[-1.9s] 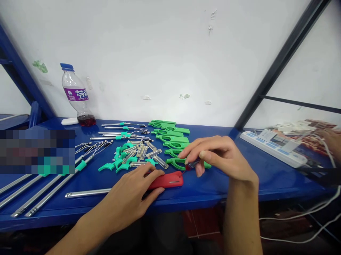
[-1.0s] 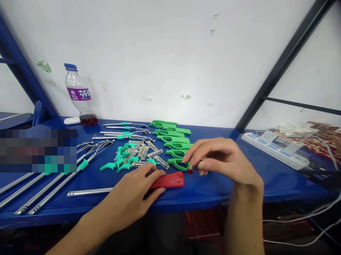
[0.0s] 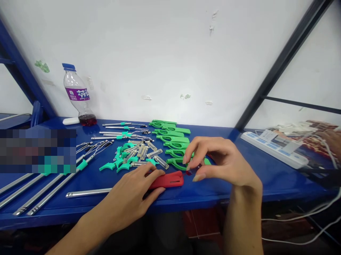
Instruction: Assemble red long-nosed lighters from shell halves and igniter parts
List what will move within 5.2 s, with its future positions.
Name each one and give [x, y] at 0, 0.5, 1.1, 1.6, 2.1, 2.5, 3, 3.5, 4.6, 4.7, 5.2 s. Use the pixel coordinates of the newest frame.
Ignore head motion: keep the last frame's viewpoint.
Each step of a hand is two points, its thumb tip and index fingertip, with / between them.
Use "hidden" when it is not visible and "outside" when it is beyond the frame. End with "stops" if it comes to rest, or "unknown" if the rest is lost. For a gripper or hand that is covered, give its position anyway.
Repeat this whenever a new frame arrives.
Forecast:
red long-nosed lighter: [158, 181] [158, 182] [158, 182] [158, 182] [159, 181] [159, 181] [159, 181] [159, 181] [159, 181] [158, 181] [144, 175]
small clear-handled screwdriver: [189, 172] [192, 167] [193, 168] [192, 166] [191, 152] [188, 162] [190, 164] [192, 168] [199, 150] [201, 151] hidden
left hand: [160, 186]/[165, 177] [159, 185]/[165, 176] [160, 185]/[165, 176] [160, 185]/[165, 176] [160, 185]/[165, 176] [160, 184]/[165, 175] [160, 185]/[165, 176] [160, 185]/[165, 177] [159, 185]/[165, 176] [159, 185]/[165, 176] [150, 178]/[157, 166]
right hand: [188, 181]/[191, 173] [187, 178]/[198, 168] [187, 179]/[202, 168] [183, 178]/[198, 164] [181, 161]/[191, 152] [177, 157]/[183, 159] [183, 168]/[185, 162] [193, 165]/[184, 169] [196, 147]/[197, 147] [199, 138]/[192, 147] [154, 168]/[154, 163]

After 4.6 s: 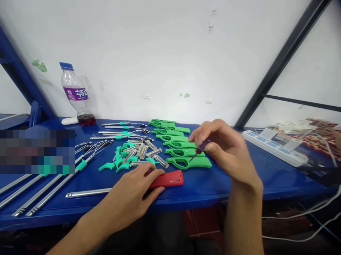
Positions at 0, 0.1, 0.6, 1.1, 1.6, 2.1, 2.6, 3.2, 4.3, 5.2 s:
red long-nosed lighter: [159, 181] [158, 180] [144, 175] [212, 98] [246, 146] [241, 148] [220, 135] stops
red lighter shell half: hidden hidden [220, 160] [220, 160] [220, 160] [220, 160] [218, 161] [191, 165] [165, 182] [165, 182]
left hand: [159, 185]/[164, 175] [159, 185]/[165, 176] [150, 178]/[156, 166] [121, 157]/[132, 148] [139, 163]/[150, 163] [141, 164]/[152, 165] [141, 165]/[151, 167] [144, 167]/[155, 161] [139, 162]/[148, 165] [140, 163]/[149, 165]
right hand: [196, 146]/[197, 146] [198, 137]/[191, 147] [154, 167]/[154, 162] [235, 121]/[232, 125] [252, 149]/[255, 159] [236, 143]/[238, 147] [207, 157]/[212, 158] [186, 169]/[187, 163] [216, 148]/[217, 148] [223, 120]/[218, 138]

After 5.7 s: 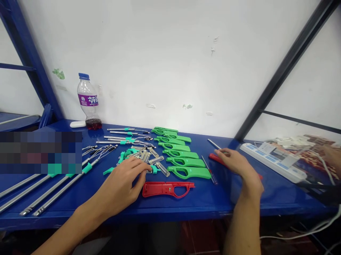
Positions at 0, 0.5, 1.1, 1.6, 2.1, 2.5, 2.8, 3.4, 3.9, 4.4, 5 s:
red lighter shell half: [220, 159] [222, 166] [232, 148] [238, 147] [215, 146] [193, 153] [191, 158] [194, 156] [195, 159] [194, 158] [191, 160]
metal nozzle tube with teal collar and wires: [87, 169] [87, 169] [84, 167] [86, 170] [93, 152] [129, 161] [134, 167] [132, 165] [134, 168] [134, 173] [138, 177]
left hand: [144, 170]/[152, 172] [145, 170]/[153, 173] [92, 160]/[95, 157] [82, 168]/[78, 177] [96, 156]/[95, 153] [124, 166]/[133, 158] [135, 169]/[141, 164] [130, 168]/[140, 160] [130, 169]/[145, 159] [131, 172]/[146, 162] [136, 172]/[145, 170]
right hand: [213, 150]/[215, 154] [217, 164]/[214, 157] [223, 143]/[224, 143] [231, 139]/[231, 130] [219, 143]/[225, 132] [198, 160]/[213, 148] [197, 167]/[214, 152] [199, 163]/[218, 150] [200, 166]/[218, 151] [199, 166]/[217, 149] [200, 167]/[215, 148]

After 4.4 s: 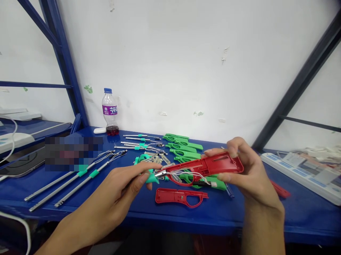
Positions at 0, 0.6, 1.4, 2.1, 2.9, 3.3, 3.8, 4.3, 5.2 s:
red lighter shell half: [208, 166] [205, 168] [188, 155] [189, 156] [187, 161] [188, 160] [187, 160] [188, 162] [189, 212]
metal nozzle tube with teal collar and wires: [151, 176] [154, 181] [150, 173] [151, 174] [153, 177] [153, 177] [153, 177] [155, 179] [151, 203]
left hand: [148, 176]/[161, 167] [152, 176]/[159, 175] [152, 169]/[157, 172] [153, 170]/[159, 172] [156, 171]/[160, 177] [157, 171]/[160, 175] [157, 171]/[162, 173] [159, 174]/[160, 174] [164, 201]/[162, 204]
right hand: [213, 174]/[232, 158] [215, 175]/[230, 157] [192, 180]/[195, 163] [195, 158]/[193, 163] [197, 160]/[194, 161] [197, 159]/[195, 161] [197, 157]/[194, 160] [197, 159]/[193, 161] [201, 214]/[199, 215]

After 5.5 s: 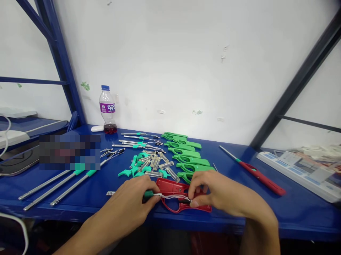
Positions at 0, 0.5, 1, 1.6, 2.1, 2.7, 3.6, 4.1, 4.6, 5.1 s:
red lighter shell half: [176, 188] [176, 188] [176, 188] [176, 188] [176, 188] [175, 187] [230, 173] [233, 176] stops
red lighter shell half: [184, 203] [181, 201] [179, 205] [178, 204] [177, 204] [179, 208] [183, 202] [181, 201] stops
left hand: [160, 195]/[160, 198] [154, 195]/[155, 198] [154, 194]/[157, 199] [154, 194]/[157, 202] [155, 190]/[156, 201] [155, 192]/[155, 202] [160, 188]/[166, 188] [151, 193]/[155, 197] [148, 192]/[157, 200] [150, 192]/[155, 202]
right hand: [192, 208]/[190, 206] [189, 205]/[187, 204] [184, 204]/[184, 204] [186, 204]/[186, 203] [183, 206]/[181, 210] [195, 192]/[189, 196] [242, 189]/[241, 185] [185, 199]/[184, 197] [186, 201]/[184, 203] [186, 201]/[184, 203]

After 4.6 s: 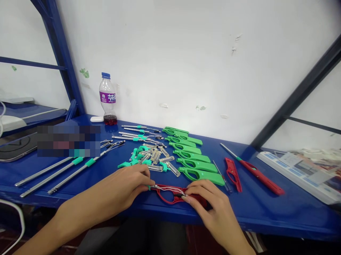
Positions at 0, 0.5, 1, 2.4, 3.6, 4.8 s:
metal nozzle tube with teal collar and wires: [149, 187] [151, 186] [146, 186] [152, 185] [116, 184] [119, 183]
teal plastic trigger: hidden hidden hidden [163, 181] [168, 192] [173, 193]
left hand: [148, 184]/[157, 193] [150, 185]/[154, 195] [156, 167]/[159, 169] [154, 174]/[165, 178] [161, 182]/[166, 190] [165, 187]/[170, 191]

